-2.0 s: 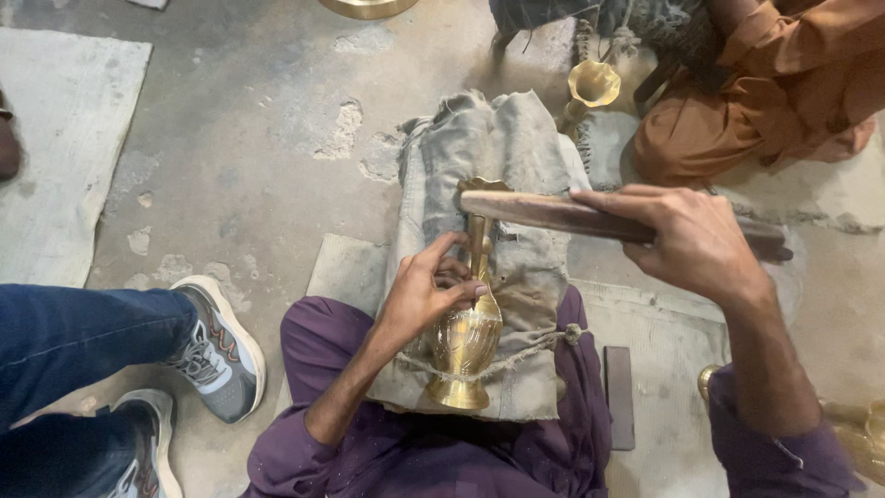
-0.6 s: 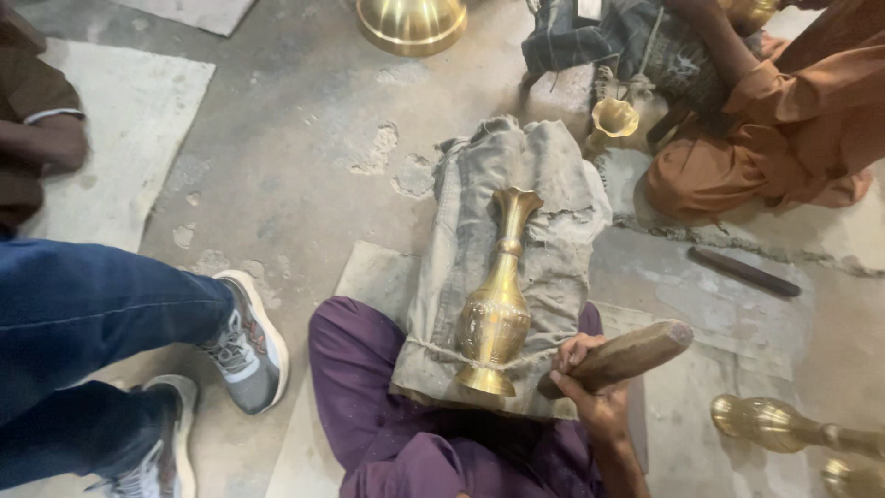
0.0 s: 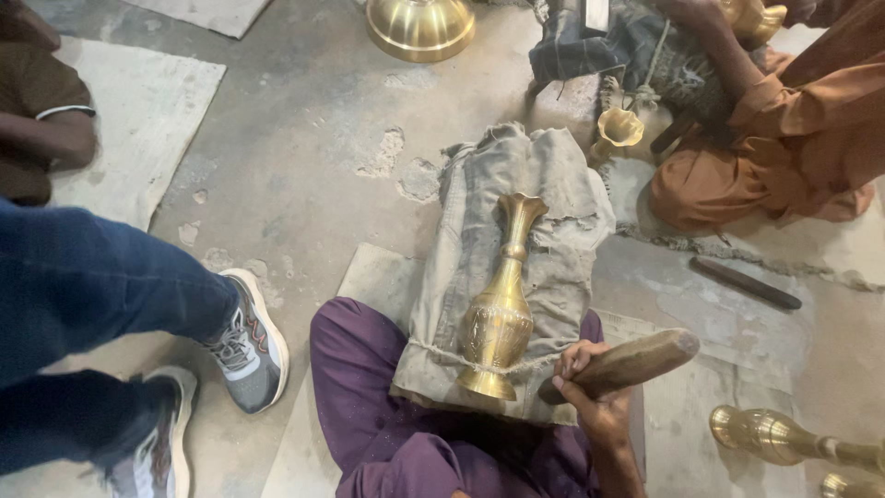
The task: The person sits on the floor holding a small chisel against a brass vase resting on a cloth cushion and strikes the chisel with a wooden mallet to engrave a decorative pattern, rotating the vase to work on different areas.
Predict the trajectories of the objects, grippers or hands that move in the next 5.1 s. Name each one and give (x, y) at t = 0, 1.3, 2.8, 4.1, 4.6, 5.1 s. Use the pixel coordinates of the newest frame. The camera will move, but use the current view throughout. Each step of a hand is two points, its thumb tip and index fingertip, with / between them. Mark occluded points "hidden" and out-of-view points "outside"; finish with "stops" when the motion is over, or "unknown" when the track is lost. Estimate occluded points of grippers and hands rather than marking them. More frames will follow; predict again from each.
wooden mallet stick: (621, 365) (617, 365) (621, 227) (618, 226) (620, 215) (635, 226)
small metal chisel: hidden (453, 261) (515, 269) (489, 270) (477, 271) (490, 269)
left hand: (545, 450)/(560, 434) (467, 273)/(445, 238) (509, 299)/(512, 253) (501, 296)/(487, 256) (495, 298)/(476, 260) (499, 297)/(485, 255)
right hand: (554, 383)/(577, 366) (543, 391)/(558, 381) (638, 274)/(644, 214) (639, 247)/(575, 206) (625, 225)/(567, 200) (638, 236)/(588, 207)

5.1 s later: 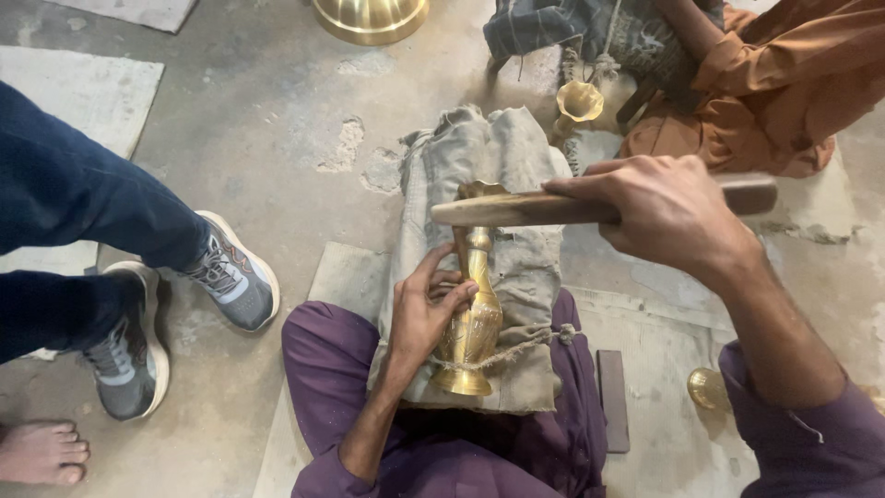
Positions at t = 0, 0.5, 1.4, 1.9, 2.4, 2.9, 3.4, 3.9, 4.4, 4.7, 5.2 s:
wooden mallet stick: (602, 203) (587, 206) (617, 233) (600, 244) (609, 338) (604, 230) (589, 220) (602, 225) (618, 247) (620, 291) (603, 286)
small metal chisel: (462, 257) (463, 257) (474, 263) (446, 262) (475, 256) (484, 256) (488, 257) (497, 259) (503, 267) (510, 273) (516, 278)
left hand: (474, 286)/(457, 244) (476, 287)/(458, 245) (481, 292)/(469, 248) (458, 278)/(446, 243) (480, 284)/(469, 238) (486, 287)/(484, 240) (487, 287)/(486, 240) (491, 289)/(495, 241) (493, 296)/(506, 249) (493, 300)/(516, 256) (489, 299)/(521, 260)
right hand: (604, 213)/(554, 187) (595, 221)/(542, 183) (627, 254)/(575, 204) (619, 286)/(615, 228) (529, 369)/(540, 362) (583, 280)/(594, 259) (602, 262)/(607, 226) (604, 279)/(602, 229) (606, 295)/(613, 253) (611, 311)/(614, 280) (613, 313)/(618, 281)

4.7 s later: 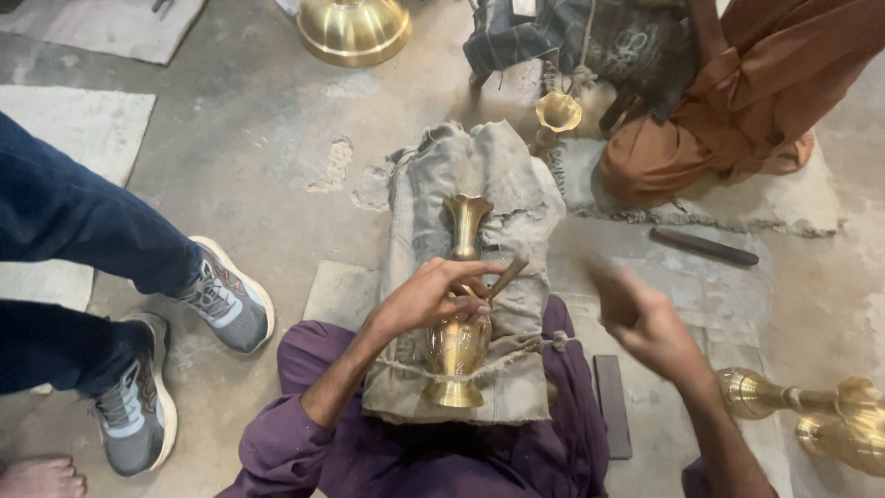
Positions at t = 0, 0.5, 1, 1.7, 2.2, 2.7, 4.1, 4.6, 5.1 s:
wooden mallet stick: (613, 295) (596, 291) (605, 276) (609, 278) (610, 277) (652, 317) (596, 288) (617, 282) (608, 278)
small metal chisel: (502, 282) (508, 287) (493, 275) (491, 276) (490, 275) (426, 261) (491, 291) (483, 286) (494, 296)
left hand: (486, 310)/(507, 265) (482, 309)/(512, 269) (482, 305)/(490, 260) (479, 305)/(486, 261) (480, 304)/(488, 262) (438, 288)/(426, 249) (477, 312)/(495, 273) (472, 306)/(482, 267) (480, 317)/(497, 280)
right hand: (606, 315)/(607, 284) (608, 317)/(611, 285) (618, 298)/(615, 264) (615, 286)/(609, 260) (614, 286)/(606, 260) (584, 352)/(602, 332) (609, 326)/(622, 269) (626, 300)/(605, 250) (618, 306)/(616, 250)

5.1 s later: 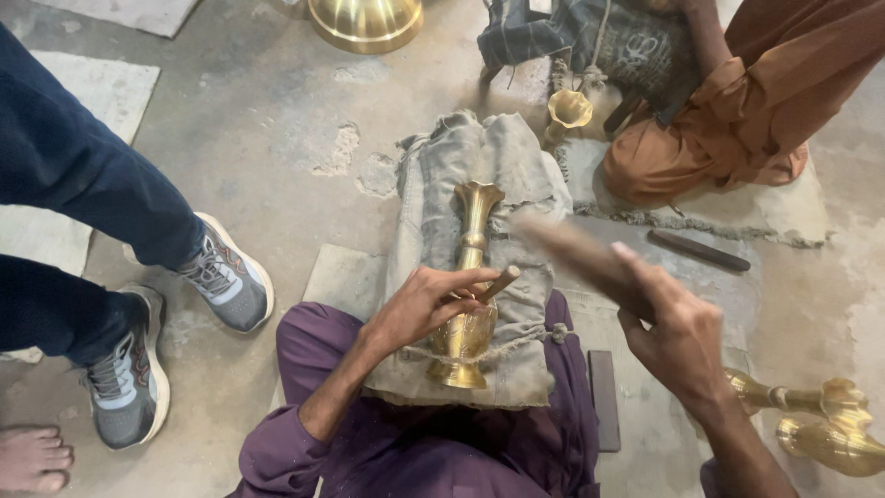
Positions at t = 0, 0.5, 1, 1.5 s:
wooden mallet stick: (608, 274) (617, 256) (604, 236) (615, 264)
small metal chisel: (495, 286) (494, 288) (477, 286) (468, 284)
left hand: (480, 307)/(499, 271) (480, 309)/(498, 271) (469, 309)/(475, 271) (472, 309)/(467, 268)
right hand: (616, 302)/(619, 246) (613, 294)/(616, 238) (614, 286)/(605, 224) (628, 288)/(591, 232)

